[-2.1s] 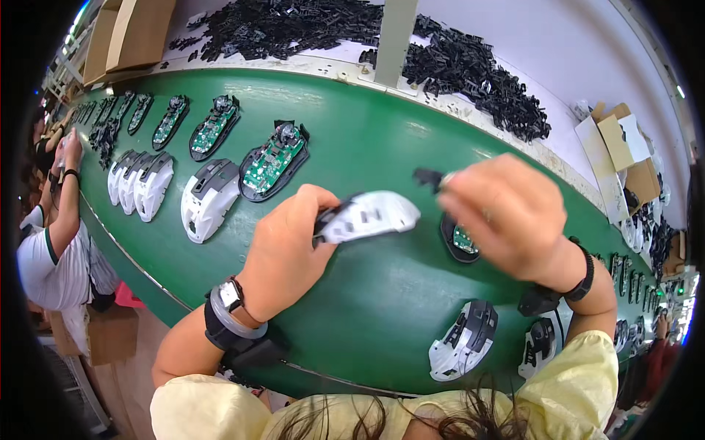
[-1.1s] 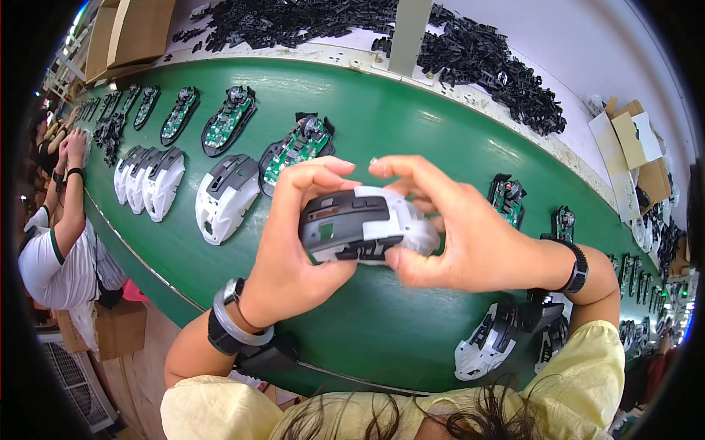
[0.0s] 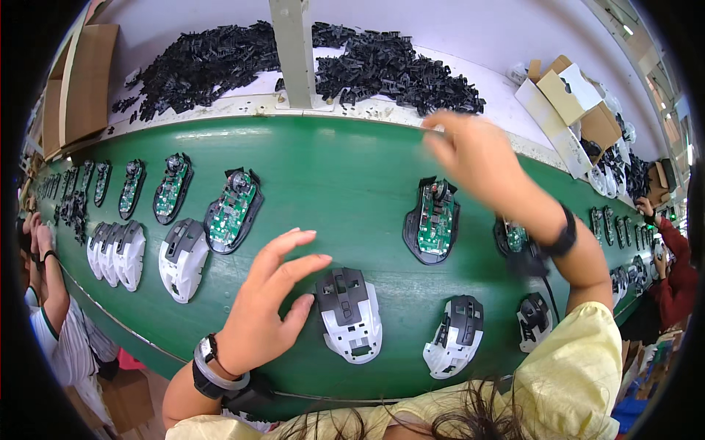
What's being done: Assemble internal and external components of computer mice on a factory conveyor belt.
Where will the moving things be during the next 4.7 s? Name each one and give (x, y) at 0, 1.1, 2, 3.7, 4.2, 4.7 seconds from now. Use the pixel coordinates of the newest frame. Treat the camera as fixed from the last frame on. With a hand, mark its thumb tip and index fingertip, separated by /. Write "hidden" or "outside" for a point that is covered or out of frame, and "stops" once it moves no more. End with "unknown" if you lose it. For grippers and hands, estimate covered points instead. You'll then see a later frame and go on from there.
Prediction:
white and gray mouse shell: (183, 260) (300, 247) (283, 257) (287, 270) (272, 275) (264, 271)
black plastic inner bracket: hidden (313, 265) (277, 255) (278, 267) (260, 283) hidden
left hand: (305, 302)/(324, 265) (284, 272)/(305, 216) (283, 272)/(278, 209) (274, 285)/(279, 229) (277, 295)/(288, 252) (260, 307)/(270, 220)
right hand: (435, 142)/(437, 135) (359, 265)/(334, 258) (324, 272)/(295, 261) (313, 267)/(281, 215) (305, 309)/(276, 300) (391, 78)/(374, 65)

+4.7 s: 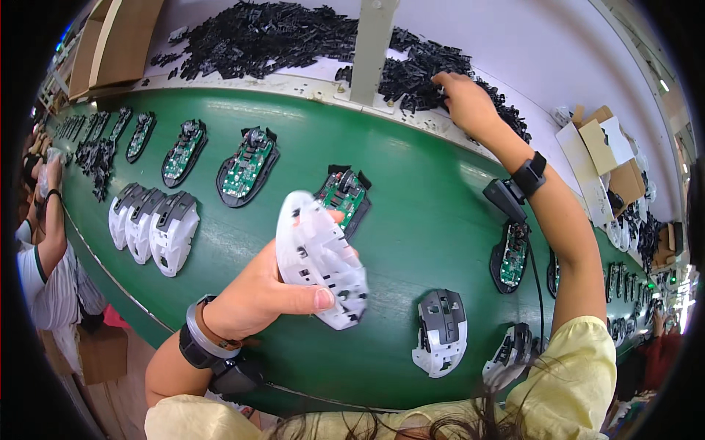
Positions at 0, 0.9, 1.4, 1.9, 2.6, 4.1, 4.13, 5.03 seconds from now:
white and gray mouse shell: (322, 262) (301, 241) (297, 237) (401, 377) stops
white and gray mouse shell: (173, 232) (173, 232) (173, 232) (173, 232) (171, 237) (269, 267) (269, 266) (250, 241)
black side button piece: hidden (331, 244) (313, 253) hidden hidden hidden hidden hidden
black plastic inner bracket: hidden hidden hidden hidden (451, 133) (283, 263) (280, 265) (257, 249)
left hand: (334, 300)/(334, 213) (328, 277)/(311, 197) (316, 268)/(284, 191) (339, 337)/(379, 275) (177, 268)/(164, 217) (296, 273)/(298, 223) (296, 278)/(297, 228) (190, 230)/(265, 198)
right hand: (451, 97)/(437, 81) (349, 247)/(342, 194) (330, 275)/(315, 204) (481, 130)/(488, 135) (466, 154)/(472, 140) (330, 294)/(304, 274) (317, 298)/(296, 281) (423, 91)/(409, 73)

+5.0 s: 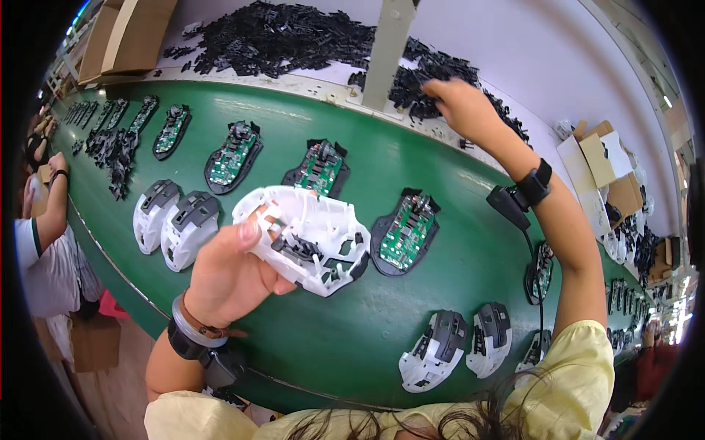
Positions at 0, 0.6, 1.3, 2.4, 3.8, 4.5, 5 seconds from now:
white and gray mouse shell: (303, 239) (307, 217) (285, 239) (291, 244) (405, 376) stops
white and gray mouse shell: (188, 229) (188, 229) (188, 229) (188, 229) (276, 262) (308, 265) (311, 275)
black side button piece: hidden (451, 149) (300, 264) (299, 256) (385, 364) stops
left hand: (245, 228)/(304, 200) (302, 262)/(285, 164) (280, 244)/(268, 213) (312, 285)/(281, 183) (246, 221)/(288, 204) (309, 285)/(319, 227) (306, 286)/(323, 240)
right hand: (440, 106)/(429, 89) (444, 157)/(431, 140) (339, 273)/(317, 253) (327, 282)/(314, 211) (414, 255)/(404, 234) (350, 292)/(328, 285) (352, 298)/(336, 222)

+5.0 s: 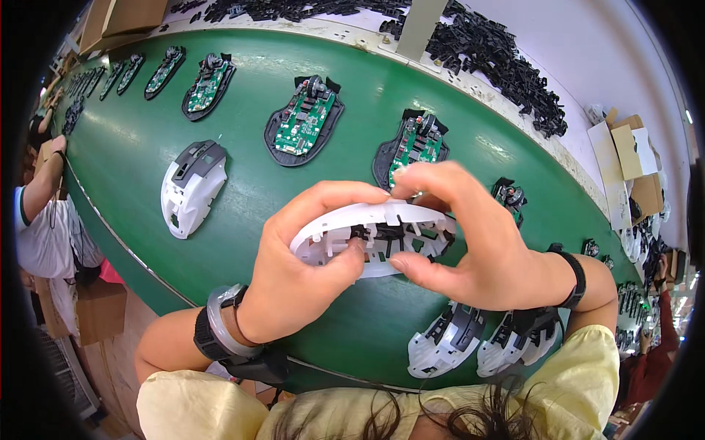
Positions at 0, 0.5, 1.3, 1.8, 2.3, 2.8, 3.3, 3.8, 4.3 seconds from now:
white and gray mouse shell: (372, 236) (373, 236) (333, 227) (341, 218) (349, 219) (364, 234) (351, 208) (325, 202) (321, 207)
black plastic inner bracket: (377, 232) (382, 231) (360, 222) (345, 215) (351, 225) (357, 235) hidden hidden hidden
black side button piece: hidden hidden hidden hidden hidden hidden hidden (338, 241) (339, 219)
left hand: (358, 247)/(380, 198) (358, 250)/(378, 197) (347, 234)/(356, 185) (351, 225)/(365, 182) (350, 221)/(364, 188) (339, 245)/(367, 184) (353, 277)/(348, 153) (349, 243)/(326, 152) (359, 251)/(338, 167)
right hand: (404, 260)/(406, 182) (402, 260)/(392, 188) (376, 257)/(353, 206) (380, 252)/(356, 231) (373, 249)/(348, 221) (452, 195)/(449, 164) (461, 70)/(448, 56) (363, 244)/(362, 233) (360, 223)/(363, 197)

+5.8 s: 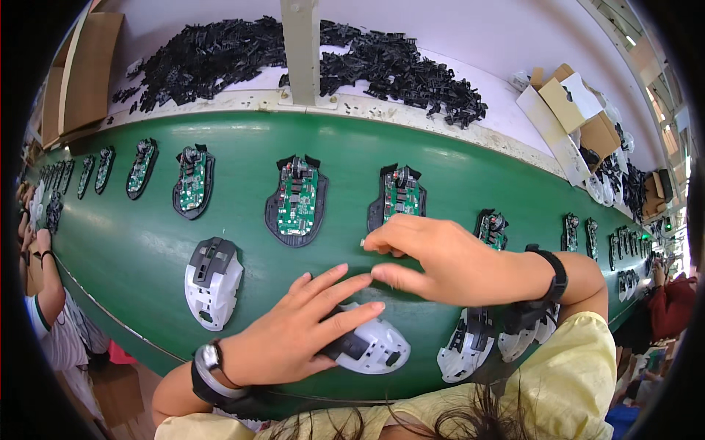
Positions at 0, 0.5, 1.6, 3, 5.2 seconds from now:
white and gray mouse shell: (363, 342) (433, 358) stops
white and gray mouse shell: (213, 283) (204, 286) (274, 258) (270, 272) (253, 261)
black plastic inner bracket: hidden (444, 113) (273, 259) (270, 266) hidden
left hand: (337, 370)/(376, 316) (219, 314)/(179, 260) (279, 277)/(283, 229) (266, 283)/(262, 230) (241, 284)/(238, 230)
right hand: (384, 276)/(377, 248) (450, 124)/(459, 125) (316, 280)/(283, 264) (298, 280)/(266, 198) (394, 140)/(386, 127)

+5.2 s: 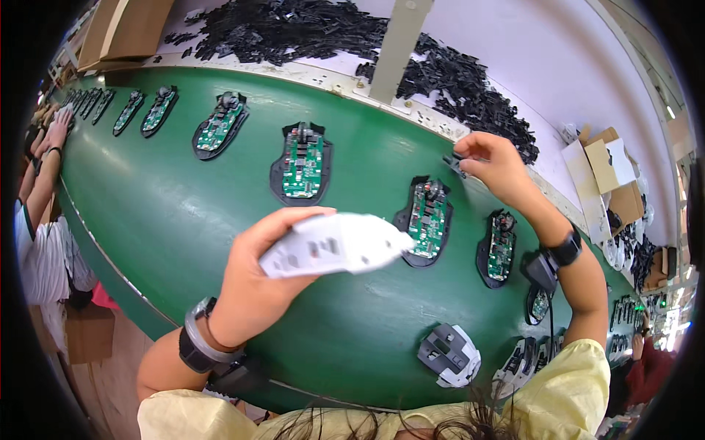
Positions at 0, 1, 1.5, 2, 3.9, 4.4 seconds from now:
white and gray mouse shell: (335, 244) (336, 243) (369, 373) (429, 351) stops
black side button piece: (455, 164) (339, 257) hidden hidden hidden hidden
left hand: (318, 265)/(331, 212) (348, 281)/(310, 202) (349, 380)/(410, 319) (325, 279)/(342, 219) (329, 310)/(350, 269) (324, 320)/(347, 282)
right hand: (464, 163)/(460, 150) (361, 275)/(343, 202) (421, 356)/(408, 296) (545, 140)/(562, 135) (481, 150)/(483, 144) (539, 279)/(546, 265)

